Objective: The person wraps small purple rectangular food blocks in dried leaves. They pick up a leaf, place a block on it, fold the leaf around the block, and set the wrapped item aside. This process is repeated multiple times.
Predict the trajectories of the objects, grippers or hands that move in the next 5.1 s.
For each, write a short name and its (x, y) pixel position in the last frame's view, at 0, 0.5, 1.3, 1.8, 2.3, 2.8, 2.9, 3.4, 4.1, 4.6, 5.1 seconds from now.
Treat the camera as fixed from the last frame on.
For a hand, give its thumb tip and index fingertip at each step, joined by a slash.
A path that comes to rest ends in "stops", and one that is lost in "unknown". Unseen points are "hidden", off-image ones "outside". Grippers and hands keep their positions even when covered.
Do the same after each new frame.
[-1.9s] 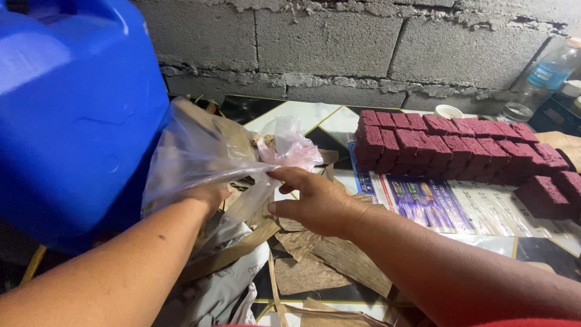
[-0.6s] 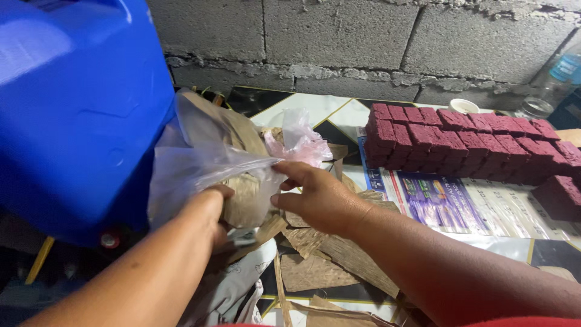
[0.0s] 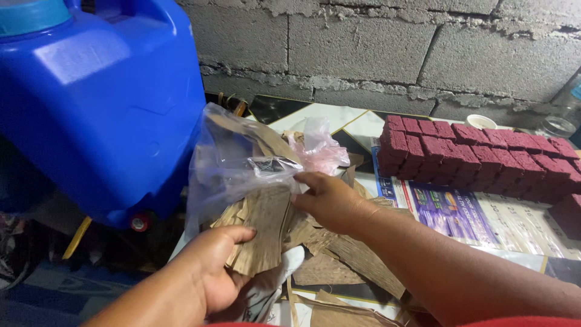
stack of dried leaves: (259, 227) (250, 242) (303, 285) (384, 309) (405, 275) (371, 224) (362, 220) (353, 242) stops
dried leaf strip, grey-brown: hidden hidden hidden hidden hidden hidden hidden hidden (382, 220) (470, 213) (560, 218)
left hand: (251, 233)/(266, 236) (236, 253)/(255, 253) (306, 305)/(320, 296) outside/(386, 323) (350, 269)/(351, 260) (348, 234)/(357, 238) (344, 232)/(353, 233) (357, 240)/(349, 226) (359, 270)/(346, 225) (452, 237)/(474, 188) (559, 219)/(548, 211)
right hand: (295, 202)/(297, 181) (305, 216)/(299, 184) (306, 239)/(298, 257) (373, 284)/(353, 279) (448, 280)/(395, 253) (421, 221)/(389, 198) (410, 215)/(384, 195) (377, 228)/(357, 199) (400, 216)/(399, 211) (481, 183)/(471, 179) outside

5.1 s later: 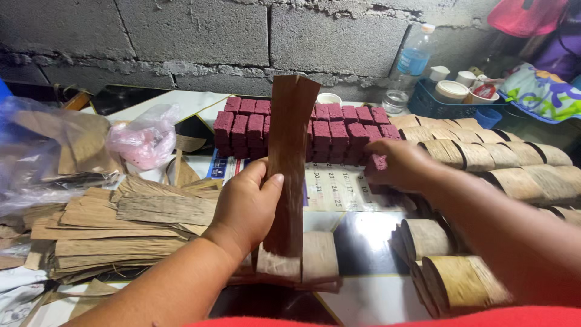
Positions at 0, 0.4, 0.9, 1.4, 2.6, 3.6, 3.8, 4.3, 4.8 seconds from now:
dried leaf strip, grey-brown: (287, 177) (312, 206) (307, 209) (311, 216) (312, 189) (332, 194) (358, 218) (353, 269) (352, 269)
dried leaf strip, pale tan: (168, 210) (168, 210) (168, 210) (168, 210) (168, 210) (168, 210) (168, 210) (187, 212) (203, 208)
purple food block: (399, 164) (401, 163) (397, 157) (300, 193) (304, 180) hidden hidden hidden hidden
left hand: (280, 178)/(283, 172) (297, 203)/(309, 199) (283, 194)/(302, 193) (265, 168)/(306, 184) (305, 198)/(306, 172) (266, 197)/(265, 187) (205, 204)/(219, 187) (197, 230)/(207, 202) (197, 211)/(209, 200)
right hand: (364, 182)/(360, 152) (408, 190)/(395, 145) (390, 181)/(385, 136) (300, 236)/(284, 155) (317, 156)/(312, 132) (333, 200)/(330, 179) (352, 210)/(353, 197) (349, 254)/(344, 247) (361, 208)/(361, 195)

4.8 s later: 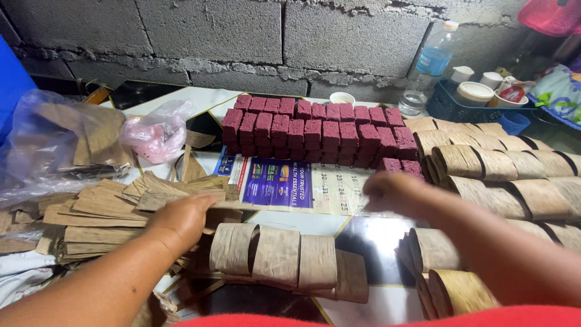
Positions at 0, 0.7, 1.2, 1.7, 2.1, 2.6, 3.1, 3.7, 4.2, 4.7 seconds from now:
dried leaf strip, pale tan: (204, 205) (257, 156) (279, 197) (292, 196) (272, 170) (277, 148) (300, 174) (304, 197) (356, 235) (354, 276)
purple food block: (391, 166) (392, 172) (366, 157) (287, 172) (265, 156) (273, 140) (293, 174) hidden hidden hidden
left hand: (201, 207)/(215, 197) (246, 139)/(259, 145) (259, 151)/(290, 170) (264, 143)/(301, 164) (233, 126)/(284, 141) (279, 147)/(295, 148) (303, 190)/(308, 171) (283, 177)/(303, 189) (174, 216)/(199, 192) (183, 213)/(194, 205)
right hand: (367, 212)/(368, 199) (398, 197)/(388, 155) (352, 184)/(354, 146) (292, 214)/(286, 139) (303, 233)/(284, 183) (300, 169)/(313, 155) (310, 138)/(305, 128) (310, 220)/(298, 181) (356, 219)/(354, 213) (350, 260)/(348, 253)

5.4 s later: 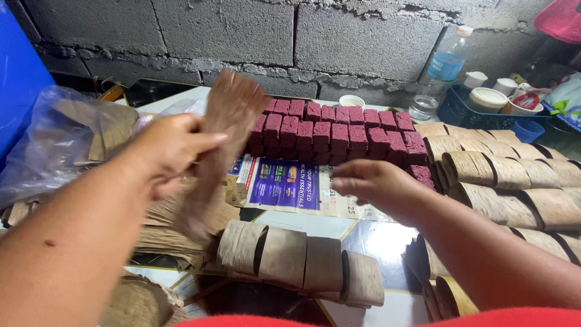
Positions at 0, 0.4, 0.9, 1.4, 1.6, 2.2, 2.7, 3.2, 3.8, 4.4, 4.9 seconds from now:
wide tapered dried leaf: (218, 150) (296, 187) (299, 191) (312, 185) (321, 184) (288, 192) (290, 223) (294, 220) (297, 230) (244, 191) (226, 162)
purple food block: (396, 179) (396, 179) (396, 179) (395, 182) (395, 183) (395, 184) (395, 184) (299, 171) (288, 207) (235, 184) (166, 163)
left hand: (219, 143)/(216, 141) (302, 166)/(302, 162) (293, 186)/(289, 185) (284, 191)/(284, 162) (290, 210)/(310, 189) (290, 179)/(283, 174) (278, 187)/(283, 179) (281, 182)/(292, 179) (269, 178)/(288, 180) (228, 159)/(253, 156) (198, 149)/(213, 150)
right hand: (336, 183)/(333, 176) (309, 174)/(304, 179) (309, 185)/(313, 194) (321, 178)/(322, 183) (326, 180)/(330, 185) (395, 199)/(390, 160) (399, 210)/(388, 165) (306, 207)/(286, 142) (296, 251)/(269, 154) (270, 242)/(259, 221) (232, 175)/(262, 145)

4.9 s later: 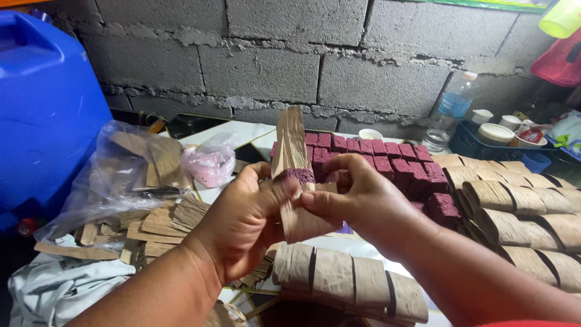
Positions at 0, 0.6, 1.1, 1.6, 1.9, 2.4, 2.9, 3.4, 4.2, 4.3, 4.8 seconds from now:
wide tapered dried leaf: (298, 182) (323, 205) (322, 212) (301, 213) (348, 219) (394, 265) (413, 287) (502, 265) (526, 223) (525, 222) (538, 224)
purple food block: (296, 178) (320, 209) (321, 218) hidden hidden hidden hidden hidden hidden hidden hidden
left hand: (287, 170)/(286, 171) (313, 221)/(306, 192) (317, 229)/(323, 210) (289, 195)/(296, 178) (311, 201)/(329, 209) (333, 260)/(329, 255) (343, 276)/(342, 272) (382, 277)/(376, 270) (396, 270)/(384, 259) (387, 268)/(377, 259) outside
right hand: (305, 192)/(320, 168) (314, 153)/(309, 150) (317, 146)/(308, 144) (305, 252)/(301, 213) (356, 220)/(347, 199) (398, 250)/(395, 241) (423, 273)/(423, 270) (538, 264)/(535, 266) (544, 227)/(542, 230) (539, 231)/(537, 236) (413, 280)/(398, 250)

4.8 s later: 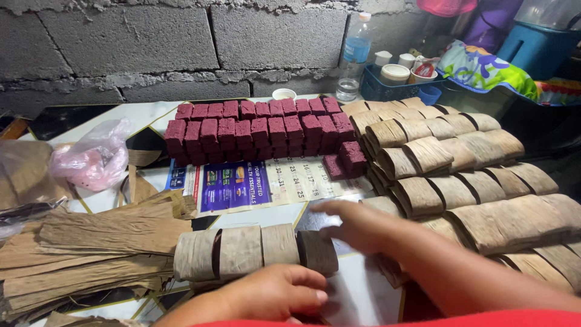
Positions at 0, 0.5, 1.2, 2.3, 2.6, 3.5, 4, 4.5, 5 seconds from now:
dried leaf strip, pale tan: (318, 253) (321, 261) (372, 191) (463, 147) (462, 149) (461, 158) stops
left hand: (322, 296)/(328, 288) (323, 300)/(324, 288) (349, 184)/(339, 182) (412, 176)/(403, 142) (408, 177)/(406, 145) (448, 192)/(444, 160) (444, 191)/(439, 155) (383, 161)/(384, 138) (319, 279)/(326, 279)
right hand: (328, 234)/(315, 208) (328, 255)/(327, 235) (390, 193)/(379, 196) (445, 155)/(445, 154) (446, 161)/(450, 154) (474, 151)/(475, 148) (459, 158)/(467, 142) (442, 151)/(445, 136) (315, 223)/(307, 209)

